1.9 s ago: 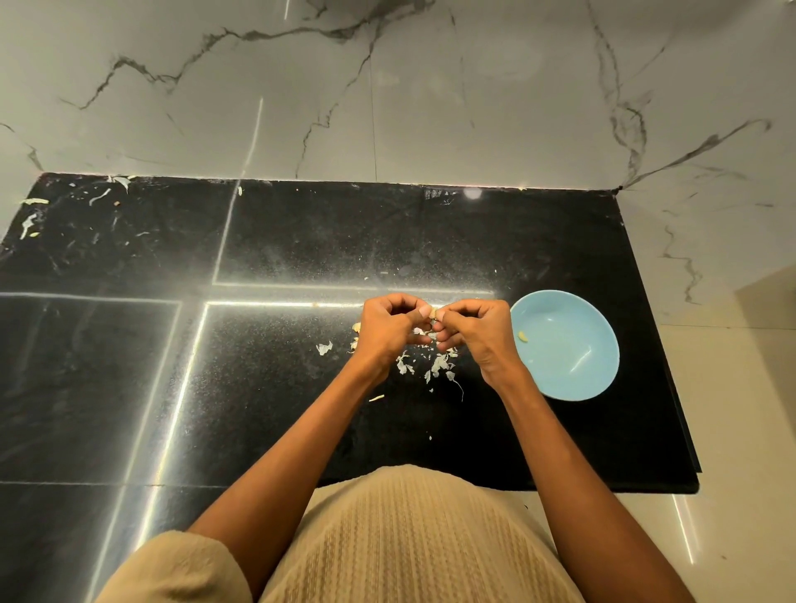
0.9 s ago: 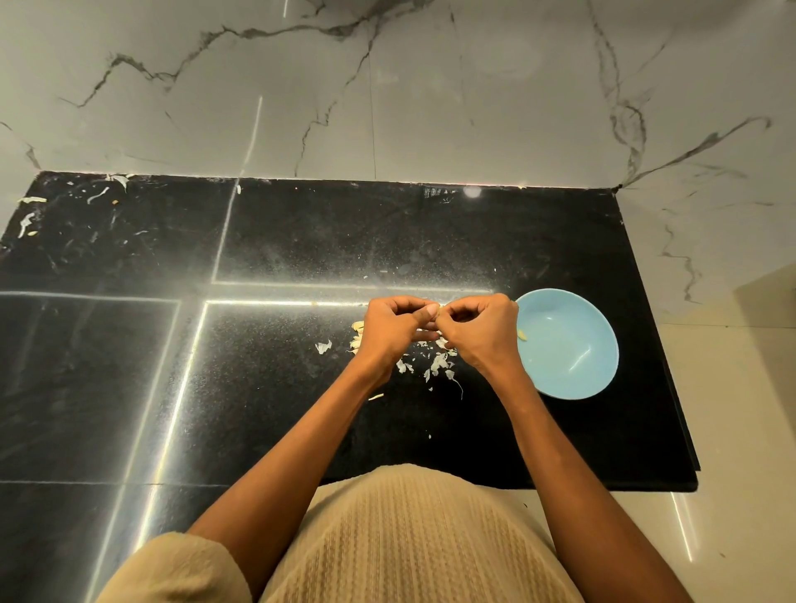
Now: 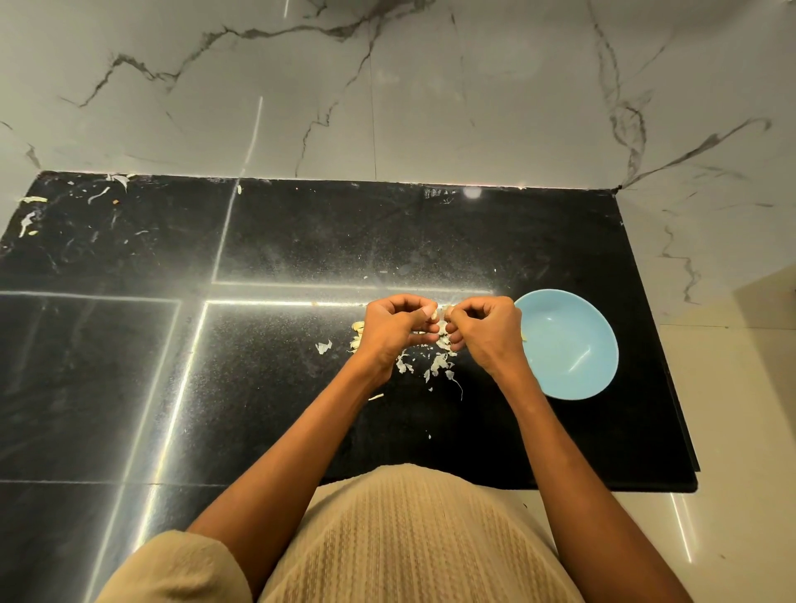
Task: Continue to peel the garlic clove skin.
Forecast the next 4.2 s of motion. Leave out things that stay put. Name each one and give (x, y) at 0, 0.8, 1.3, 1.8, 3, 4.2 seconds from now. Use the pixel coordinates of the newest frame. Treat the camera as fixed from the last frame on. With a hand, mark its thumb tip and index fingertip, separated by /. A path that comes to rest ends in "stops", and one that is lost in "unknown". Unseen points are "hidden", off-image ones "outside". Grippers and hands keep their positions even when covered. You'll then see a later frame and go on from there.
right hand: (454, 311)/(447, 320) (443, 313)/(449, 328) (444, 316)/(440, 311) (433, 313)/(437, 310) (442, 307)/(438, 308) (442, 315)/(441, 303)

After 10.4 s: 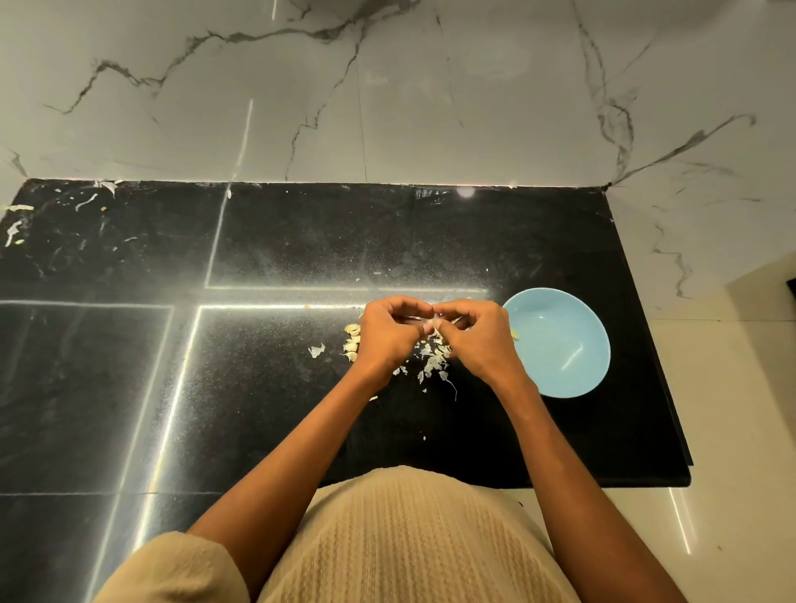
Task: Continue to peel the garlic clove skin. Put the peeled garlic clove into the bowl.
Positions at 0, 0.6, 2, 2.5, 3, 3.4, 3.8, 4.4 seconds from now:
small garlic clove: (434, 318) (519, 334) (514, 345) stops
garlic clove with papery skin: hidden hidden (379, 338) (381, 339) (389, 336) (387, 334) (391, 329) (402, 332)
left hand: (429, 332)/(429, 315) (490, 354)/(496, 320) (363, 363)/(369, 334) (365, 357)/(373, 330) (387, 335)/(387, 320) (387, 343)/(386, 329) (396, 340)/(390, 328) (372, 352)/(377, 335)
right hand: (433, 322)/(430, 308) (519, 329)/(521, 320) (394, 345)/(383, 333) (392, 344)/(385, 339) (394, 336)/(397, 330) (385, 335)/(387, 330) (390, 330)/(392, 325) (405, 338)/(401, 322)

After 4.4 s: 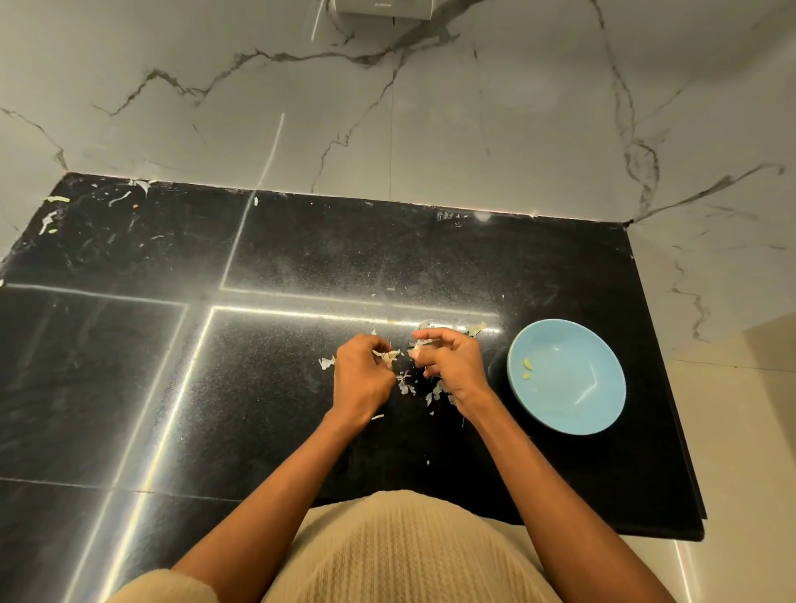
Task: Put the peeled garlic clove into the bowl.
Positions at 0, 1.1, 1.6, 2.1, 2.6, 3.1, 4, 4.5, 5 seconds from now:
garlic clove with papery skin: (414, 352) (422, 337) (430, 330) (416, 318) (425, 326) (427, 331) (431, 330) stops
left hand: (382, 369)/(388, 352) (417, 350)/(421, 340) (425, 340)/(434, 334) (415, 323)/(423, 319) (424, 328)/(425, 322) (423, 336)/(424, 331) (433, 329)/(432, 330) (426, 325)/(429, 330) (427, 324)/(429, 327)
right hand: (416, 358)/(414, 341) (422, 337)/(426, 343) (434, 327)/(434, 334) (433, 329)/(439, 330) (430, 327)/(428, 325) (432, 331)/(429, 329) (435, 328)/(432, 331) (439, 328)/(436, 333) (439, 329)/(434, 327)

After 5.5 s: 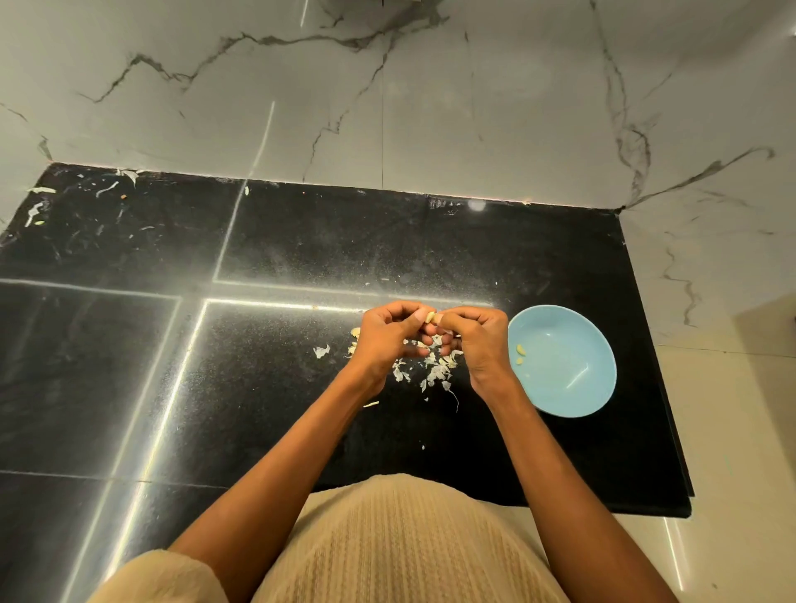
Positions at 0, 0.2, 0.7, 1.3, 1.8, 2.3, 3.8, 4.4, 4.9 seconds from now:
left hand: (424, 315)/(431, 316) (431, 319)/(433, 316) (415, 310)/(420, 311) (418, 313)/(415, 320) (417, 319)/(419, 320) (422, 324)/(424, 325) (421, 326)/(420, 332) (423, 321)/(426, 320) (421, 324)/(420, 321)
right hand: (440, 321)/(432, 322) (438, 319)/(432, 318) (433, 331)/(431, 331) (429, 323)/(424, 320) (429, 325)/(422, 324) (429, 330)/(423, 326) (426, 328)/(420, 328) (440, 317)/(434, 318) (435, 318)/(427, 321)

